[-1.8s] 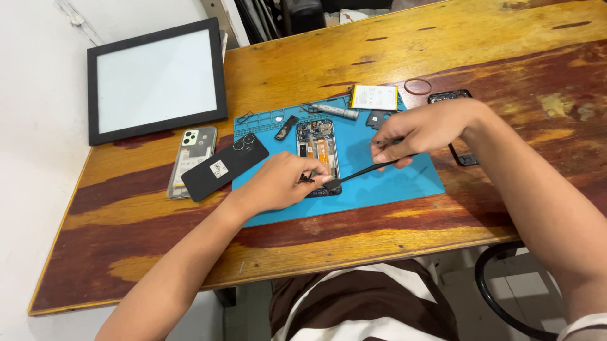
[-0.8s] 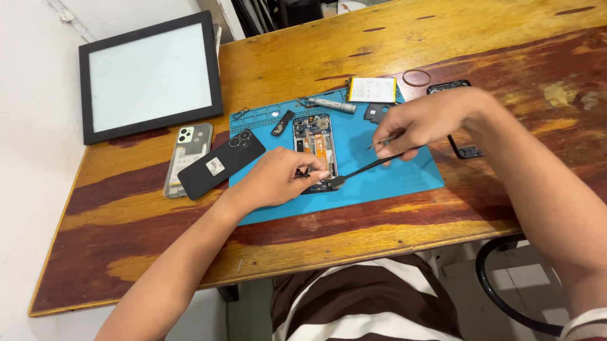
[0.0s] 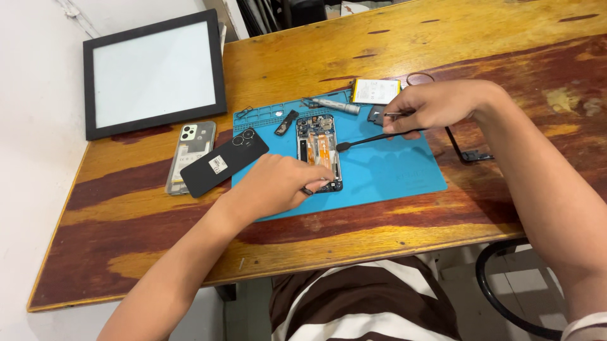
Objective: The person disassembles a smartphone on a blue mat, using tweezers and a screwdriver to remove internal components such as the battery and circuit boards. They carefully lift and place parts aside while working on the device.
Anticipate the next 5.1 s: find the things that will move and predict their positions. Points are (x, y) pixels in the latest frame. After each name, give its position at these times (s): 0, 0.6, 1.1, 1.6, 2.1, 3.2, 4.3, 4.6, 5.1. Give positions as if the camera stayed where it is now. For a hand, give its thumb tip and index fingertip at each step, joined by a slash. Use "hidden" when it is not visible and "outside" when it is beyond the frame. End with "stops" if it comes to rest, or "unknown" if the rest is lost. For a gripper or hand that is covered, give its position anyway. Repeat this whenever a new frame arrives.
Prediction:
black cleaning brush: (382, 136) (390, 136) (385, 142) (387, 139) (382, 140) (365, 148) (300, 172) stops
thin metal tweezers: (395, 114) (391, 120) (387, 129) (385, 128) (388, 124) (382, 127) (353, 177) (351, 179) (347, 179)
small black circuit board: (307, 190) (312, 200) (308, 201) (306, 200) (307, 203) (292, 186) (304, 202) (301, 201) (302, 186)
left hand: (322, 184)/(330, 178) (312, 196)/(333, 184) (305, 202)/(338, 183) (306, 194)/(330, 186) (303, 198)/(334, 186) (310, 208)/(313, 186) (317, 207)/(328, 197) (315, 212)/(331, 199) (311, 199)/(325, 187)
right hand: (382, 133)/(403, 140) (386, 134)/(411, 143) (385, 140)/(405, 145) (383, 135)/(408, 143) (384, 135)/(398, 143) (376, 144)/(390, 145) (358, 186)/(332, 186) (359, 186)/(335, 183) (353, 187)/(332, 183)

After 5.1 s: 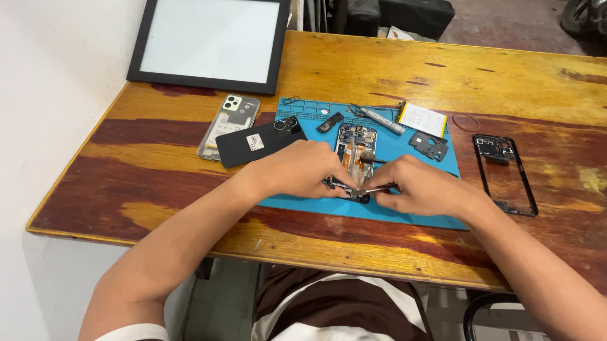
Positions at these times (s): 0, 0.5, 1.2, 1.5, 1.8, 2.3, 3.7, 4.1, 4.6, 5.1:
black cleaning brush: (386, 162) (386, 162) (386, 162) (386, 162) (386, 162) (386, 162) (421, 157) (422, 163) (422, 184) (414, 173)
thin metal tweezers: (377, 189) (374, 193) (373, 197) (378, 195) (383, 194) (376, 198) (402, 162) (402, 159) (398, 176) (395, 167)
small black circuit board: (335, 184) (337, 186) (339, 192) (336, 198) (341, 191) (344, 191) (332, 201) (335, 197) (320, 176) (317, 177)
left hand: (340, 198)/(357, 191) (344, 200)/(351, 194) (341, 199)/(346, 200) (339, 191)/(331, 195) (343, 201)/(348, 192) (346, 205)/(361, 195) (344, 208)/(359, 197) (347, 208)/(363, 198) (340, 183)/(338, 178) (334, 192)/(333, 181)
right hand: (382, 199)/(361, 190) (377, 200)/(362, 191) (381, 206)/(359, 196) (383, 201)/(364, 196) (388, 204)/(373, 198) (389, 203)/(361, 194) (406, 169)/(400, 165) (394, 165)/(402, 170) (395, 189)/(403, 190) (387, 176)/(391, 177)

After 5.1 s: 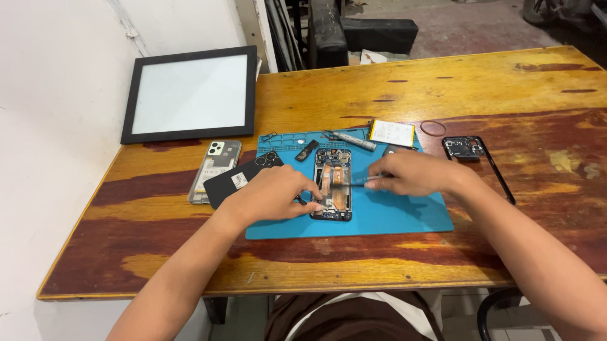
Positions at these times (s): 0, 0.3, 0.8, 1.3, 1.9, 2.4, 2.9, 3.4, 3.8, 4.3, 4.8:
black cleaning brush: (368, 185) (366, 189) (369, 170) (367, 197) (364, 184) (365, 178) (364, 190) (354, 171) (351, 176) stops
thin metal tweezers: (375, 177) (372, 181) (373, 167) (370, 187) (367, 180) (367, 174) (375, 181) (363, 171) stops
small black circuit board: (301, 199) (301, 198) (302, 200) (302, 200) (300, 179) (303, 186) (303, 186) hidden hidden hidden hidden
left hand: (320, 211)/(318, 200) (319, 211)/(316, 201) (321, 212)/(316, 201) (321, 212)/(316, 200) (295, 186)/(299, 173) (306, 193)/(316, 179) (319, 201)/(324, 183) (320, 211)/(339, 198) (325, 220)/(339, 205) stops
right hand: (368, 187)/(373, 187) (365, 194)/(377, 196) (364, 175)/(370, 172) (365, 202)/(381, 205) (358, 189)/(368, 195) (366, 181)/(378, 187) (365, 195)/(386, 201) (362, 179)/(360, 177) (353, 183)/(344, 181) (362, 180)/(346, 172) (361, 183)/(341, 176)

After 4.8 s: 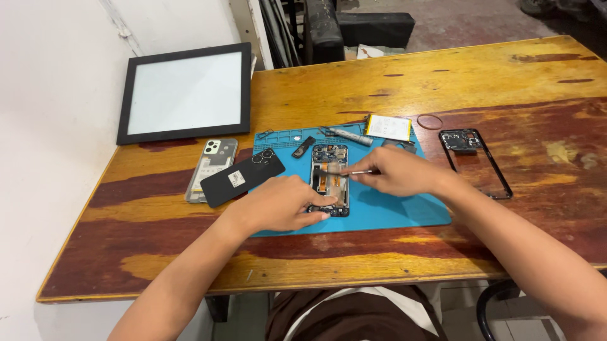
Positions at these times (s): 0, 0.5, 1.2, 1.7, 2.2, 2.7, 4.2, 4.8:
black cleaning brush: (351, 173) (357, 168) (383, 145) (385, 157) stops
opened smartphone with exposed internals: (329, 180) (329, 180) (338, 188) (345, 196) stops
thin metal tweezers: (360, 171) (364, 165) (385, 144) (358, 162) (368, 177) (369, 178) hidden hidden
left hand: (323, 220)/(336, 204) (326, 216)/(337, 202) (320, 224)/(330, 168) (311, 230)/(341, 196) (314, 233)/(344, 200) (315, 228)/(343, 202) stops
right hand: (359, 180)/(339, 173) (355, 175)/(339, 169) (383, 151)/(383, 147) (369, 166)/(359, 160) (373, 183)/(347, 180) (372, 182)/(347, 179) (364, 183)/(346, 182) (361, 183)/(346, 180)

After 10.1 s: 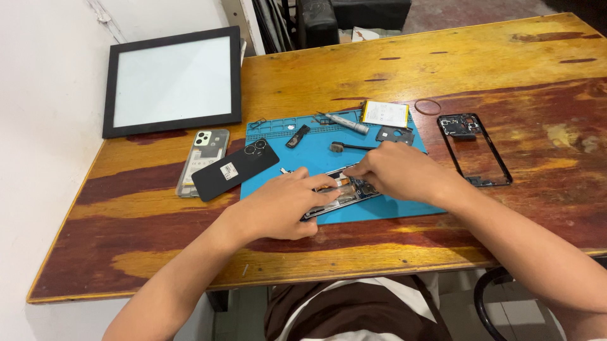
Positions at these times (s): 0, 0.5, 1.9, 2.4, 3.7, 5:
left hand: (313, 230)/(337, 196) (312, 228)/(337, 196) (311, 227)/(337, 195) (313, 226)/(340, 195) (313, 223)/(334, 183) (312, 224)/(333, 184)

